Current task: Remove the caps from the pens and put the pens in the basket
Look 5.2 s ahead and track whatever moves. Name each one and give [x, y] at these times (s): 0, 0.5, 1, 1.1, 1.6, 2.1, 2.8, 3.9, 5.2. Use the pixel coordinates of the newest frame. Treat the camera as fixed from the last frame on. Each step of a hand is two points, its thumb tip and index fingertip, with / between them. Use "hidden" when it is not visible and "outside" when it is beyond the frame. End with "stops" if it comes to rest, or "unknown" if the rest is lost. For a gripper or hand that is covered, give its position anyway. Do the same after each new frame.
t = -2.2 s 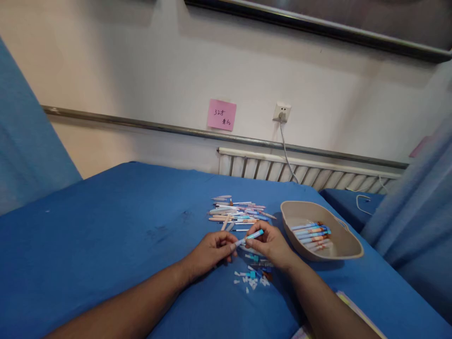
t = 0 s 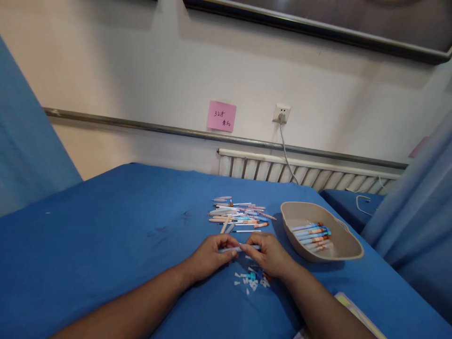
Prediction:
light blue pen: [239, 249] [238, 248] [237, 249] [237, 249] [237, 248] [238, 250] [237, 237] [207, 225] [228, 236]
left hand: [241, 254]/[241, 252] [241, 250]/[240, 251] [242, 250]/[238, 250] [241, 250]/[238, 249] [242, 250]/[238, 248] [240, 252]/[239, 251] [243, 244]/[242, 248] [214, 231]/[212, 239] [236, 231]/[239, 239]
right hand: [243, 247]/[247, 255] [242, 249]/[244, 255] [243, 250]/[245, 256] [243, 248]/[244, 252] [243, 249]/[243, 248] [241, 248]/[243, 247] [247, 231]/[247, 230] [295, 284]/[296, 290] [253, 264]/[254, 259]

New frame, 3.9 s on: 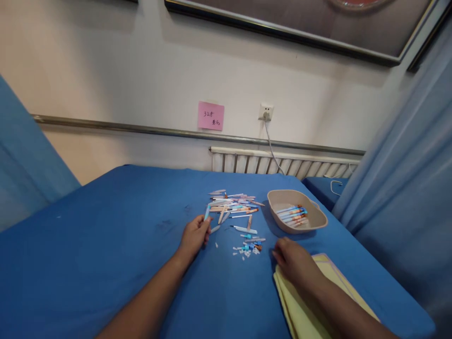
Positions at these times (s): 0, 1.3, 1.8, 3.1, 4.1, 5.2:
light blue pen: [206, 215] [224, 222] [227, 222] stops
left hand: [212, 218]/[211, 225] [230, 217]/[233, 224] [231, 220]/[232, 224] [231, 226]/[236, 226] stops
right hand: [276, 250]/[278, 254] [245, 241]/[246, 237] [242, 217]/[245, 220] [244, 218]/[239, 216] [241, 220]/[244, 222] [244, 216]/[241, 216]

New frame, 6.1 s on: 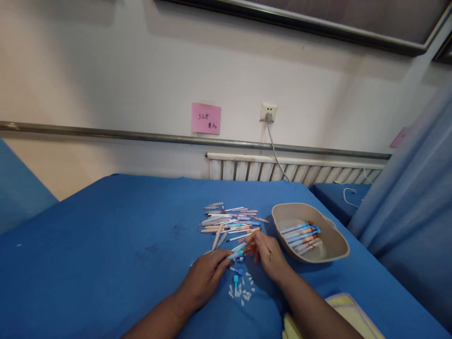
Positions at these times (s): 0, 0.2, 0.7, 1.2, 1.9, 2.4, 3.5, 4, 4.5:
light blue pen: [232, 255] [231, 254] [231, 255] [220, 263] [223, 268] [221, 270] [303, 216] [304, 221] [304, 227]
small orange pen cap: [248, 248] [245, 244] [246, 244] [235, 230] [242, 236] [241, 239] [314, 213] hidden hidden
left hand: [231, 260]/[237, 259] [229, 258]/[235, 262] [233, 258]/[237, 263] [226, 249]/[233, 249] [232, 258]/[236, 255] [233, 256]/[232, 257] [304, 214]/[300, 215] unknown
right hand: [256, 235]/[247, 247] [248, 243]/[245, 240] [256, 236]/[243, 247] [245, 245]/[240, 247] [248, 242]/[241, 231] [246, 237]/[240, 234] unknown

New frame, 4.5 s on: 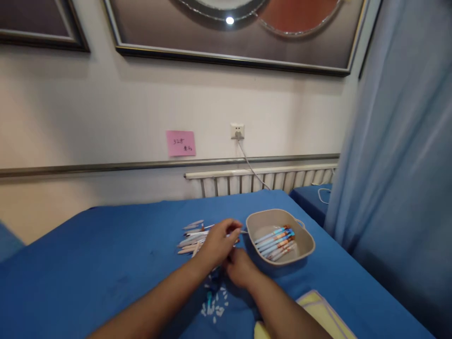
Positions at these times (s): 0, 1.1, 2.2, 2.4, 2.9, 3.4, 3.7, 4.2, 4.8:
white pen refill: hidden [209, 274] [213, 284] [215, 282] [216, 281] [219, 282] [219, 279] [222, 278] [217, 273]
left hand: [238, 231]/[241, 229] [195, 292]/[202, 291] [192, 290]/[196, 294] [191, 288]/[195, 291] [191, 291]/[194, 290] [192, 287]/[198, 284] [193, 287]/[198, 285] [193, 287]/[198, 286] [190, 284]/[195, 283]
right hand: [220, 258]/[218, 257] [217, 272]/[208, 273] [223, 281]/[223, 279] [222, 282]/[222, 277] [223, 277]/[223, 276] [225, 285]/[225, 280] [225, 285]/[226, 279] [225, 281]/[227, 277] [221, 274]/[222, 276]

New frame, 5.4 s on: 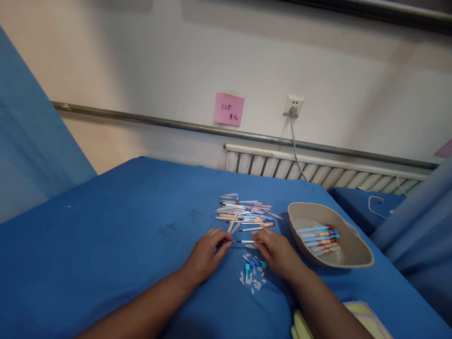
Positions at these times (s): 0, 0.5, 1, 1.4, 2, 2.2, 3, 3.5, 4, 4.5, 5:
translucent grey pen barrel: hidden hidden hidden hidden hidden [220, 241] [222, 233] [232, 231] [226, 238] [227, 241] [227, 242]
left hand: [230, 243]/[233, 244] [231, 245]/[234, 245] [233, 247]/[237, 249] [236, 250]/[240, 251] [233, 251]/[238, 239] [226, 246]/[231, 229] [225, 229]/[225, 233] [231, 238]/[230, 236] [231, 239]/[234, 238] [231, 245]/[232, 232] [232, 246]/[230, 228]

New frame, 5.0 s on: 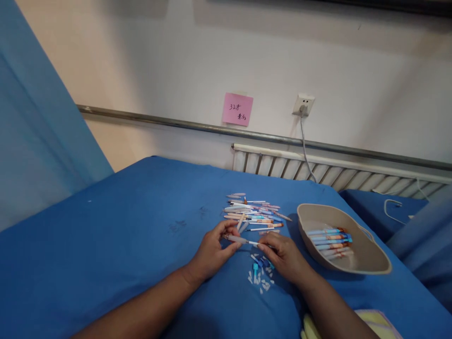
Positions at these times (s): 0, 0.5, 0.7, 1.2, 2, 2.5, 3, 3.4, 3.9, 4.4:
left hand: [241, 244]/[239, 225] [242, 247]/[241, 228] [243, 248]/[242, 229] [244, 248]/[243, 229] [238, 238]/[234, 223] [241, 235]/[236, 227] [239, 232]/[234, 226] [239, 233]/[235, 226] [240, 237]/[236, 228] [242, 242]/[239, 230]
right hand: [261, 246]/[259, 251] [259, 249]/[256, 253] [260, 247]/[253, 243] [256, 254]/[249, 243] [263, 246]/[258, 246] [258, 248]/[255, 252] [265, 241]/[261, 243] [265, 241]/[260, 243] [264, 242]/[259, 245] [262, 244]/[257, 247]

